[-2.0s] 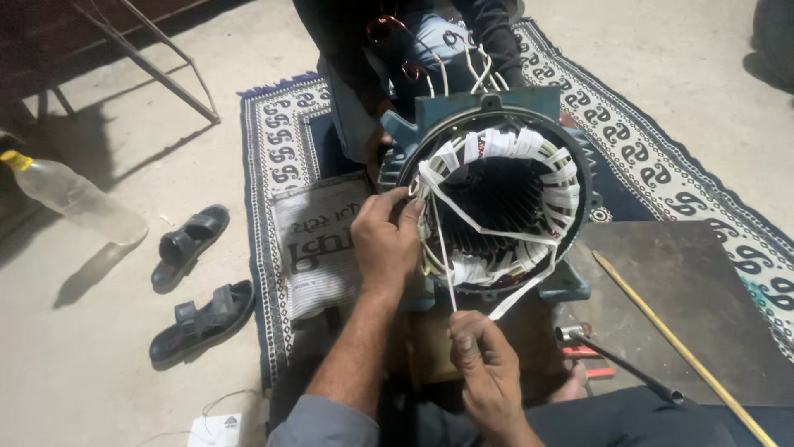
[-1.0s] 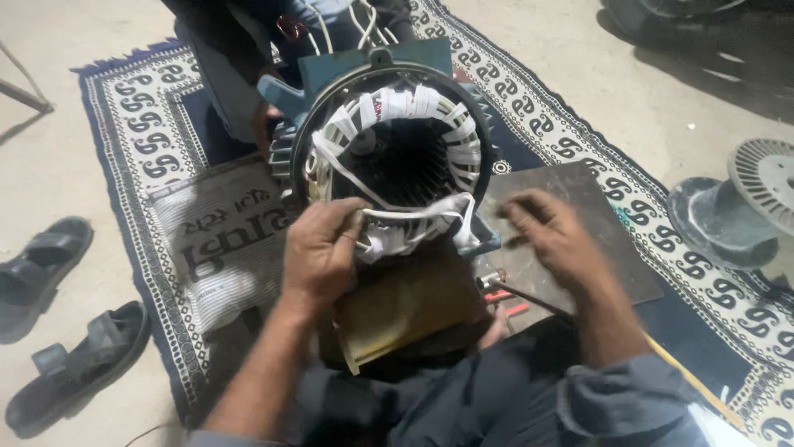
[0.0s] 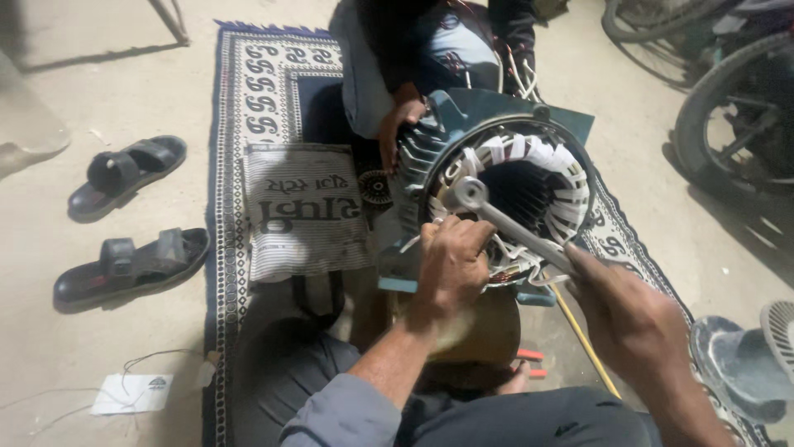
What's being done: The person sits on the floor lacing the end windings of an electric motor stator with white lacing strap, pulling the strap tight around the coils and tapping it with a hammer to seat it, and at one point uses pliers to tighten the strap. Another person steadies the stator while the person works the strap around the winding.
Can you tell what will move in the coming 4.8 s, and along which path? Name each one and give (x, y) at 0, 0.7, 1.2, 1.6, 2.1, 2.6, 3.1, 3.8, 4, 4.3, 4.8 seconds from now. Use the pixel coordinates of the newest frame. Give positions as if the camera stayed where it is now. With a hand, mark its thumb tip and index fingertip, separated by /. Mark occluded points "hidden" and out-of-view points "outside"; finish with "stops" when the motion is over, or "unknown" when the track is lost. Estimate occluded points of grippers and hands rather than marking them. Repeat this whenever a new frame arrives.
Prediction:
white lacing strap: (511, 252) (507, 252) (509, 251) (510, 250) (498, 162) (476, 171) (468, 160) (482, 163) (484, 215) (457, 234) (439, 223)
metal hammer: (521, 232) (511, 190) (502, 193) (521, 213) (469, 282) (491, 261) (459, 261) (465, 389) (474, 382) (481, 373) (481, 373)
left hand: (479, 249)/(495, 233) (478, 244)/(491, 237) (479, 250)/(493, 239) (481, 249)/(498, 233) (488, 106)/(497, 106) (450, 105)/(461, 111) (450, 108)/(465, 112) (443, 129)/(452, 133) (456, 232)/(460, 226) (426, 228)/(435, 224) (423, 225)/(433, 221)
right hand: (579, 293)/(580, 255) (577, 229)/(560, 191) (565, 225)/(556, 189) (556, 255)/(559, 226) (470, 308)/(441, 318) (464, 277)/(440, 284) (440, 280)/(420, 289) (470, 444)/(482, 401) (473, 416)/(486, 380) (524, 220)/(531, 207) (471, 189)/(492, 174)

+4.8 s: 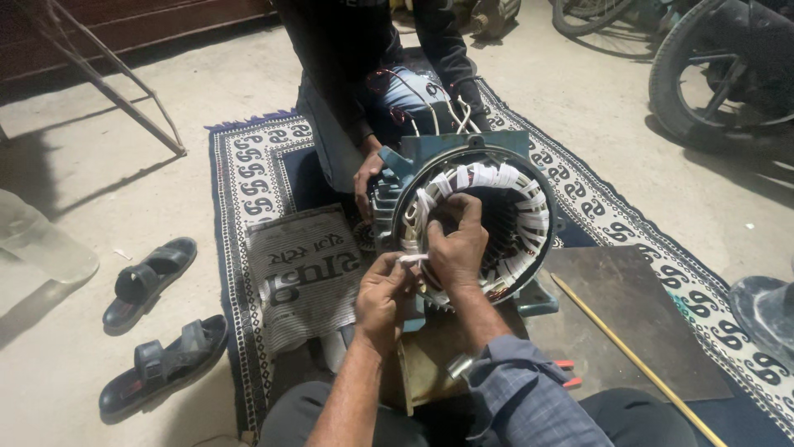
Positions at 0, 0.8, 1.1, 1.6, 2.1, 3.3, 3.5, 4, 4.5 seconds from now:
white lacing strap: (413, 257) (524, 254) (512, 224) (519, 241) (508, 277) (411, 230) (472, 249) (518, 239) (443, 221)
left hand: (398, 262)/(408, 256) (414, 257)/(422, 257) (412, 245)/(419, 249) (411, 253)/(420, 255) stops
right hand: (435, 219)/(450, 200) (603, 341)/(599, 286) (596, 230)/(618, 207) (438, 213)/(446, 202) (429, 208)/(442, 210) (428, 197)/(443, 171) (431, 192)/(447, 185) (431, 180)/(444, 166) (440, 231)/(454, 216)

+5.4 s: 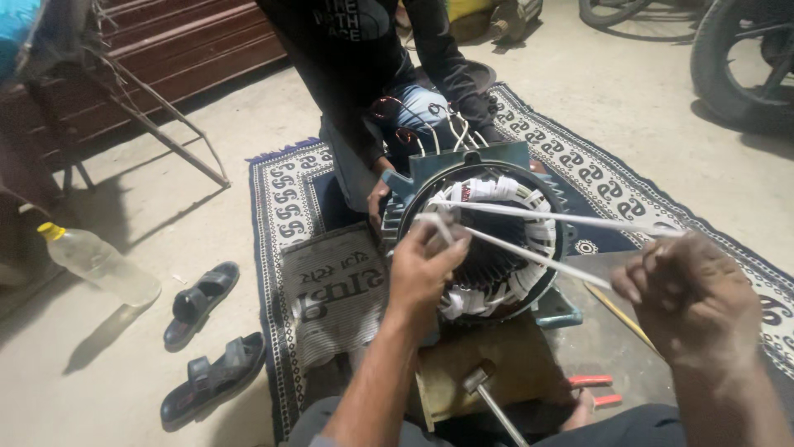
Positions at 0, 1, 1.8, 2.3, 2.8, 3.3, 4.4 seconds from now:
white lacing strap: (546, 236) (584, 265) (587, 327) (592, 306) (507, 319) (415, 274) (423, 292)
left hand: (455, 242)/(449, 221) (431, 228)/(417, 212) (430, 236)/(422, 225) (469, 270)/(471, 246) (468, 267)/(461, 271) (405, 257)/(422, 264) (412, 257)/(428, 265)
right hand: (698, 237)/(679, 283) (748, 361)/(767, 375) outside (793, 446)/outside (613, 434)/(594, 418) (458, 233)/(467, 232) (448, 231)/(458, 230)

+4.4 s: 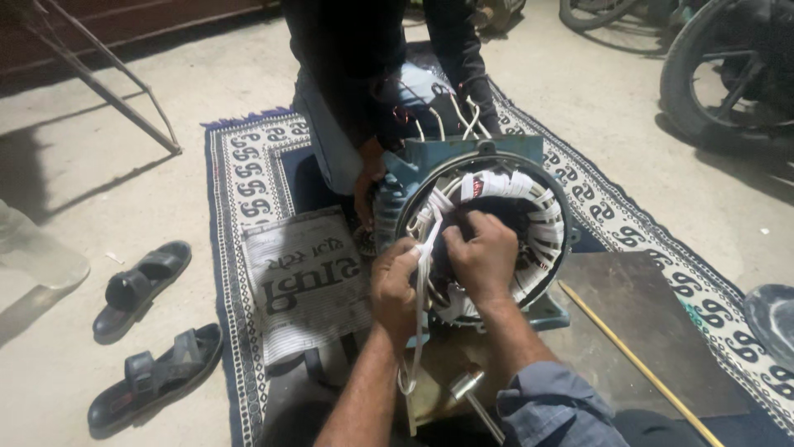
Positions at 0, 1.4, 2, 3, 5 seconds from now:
right hand: (448, 226)/(458, 225) (443, 204)/(458, 180) (456, 188)/(463, 188) (447, 226)/(455, 215) unknown

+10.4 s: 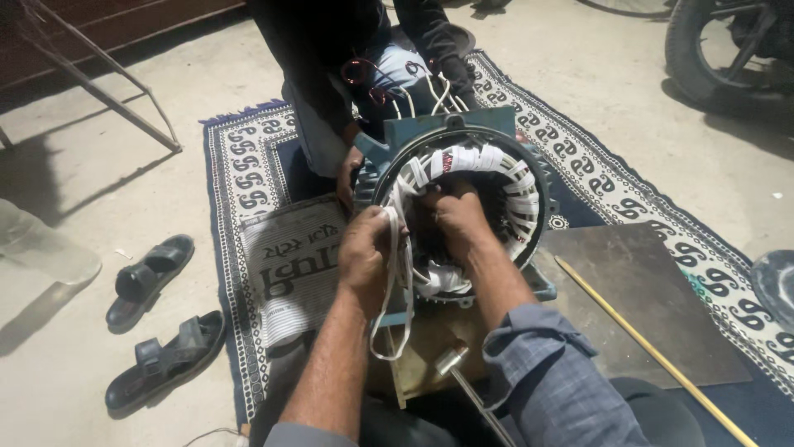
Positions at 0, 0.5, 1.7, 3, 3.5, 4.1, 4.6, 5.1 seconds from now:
white lacing strap: (399, 267) (399, 265) (401, 265) (402, 242) (411, 237) (431, 237) (442, 234) (461, 232)
right hand: (425, 195)/(420, 185) (426, 192)/(414, 194) (426, 228)/(428, 208) (434, 198)/(431, 215) (440, 233)/(433, 241) (458, 266)/(458, 284) (478, 288)/(474, 294) (525, 291)/(525, 300)

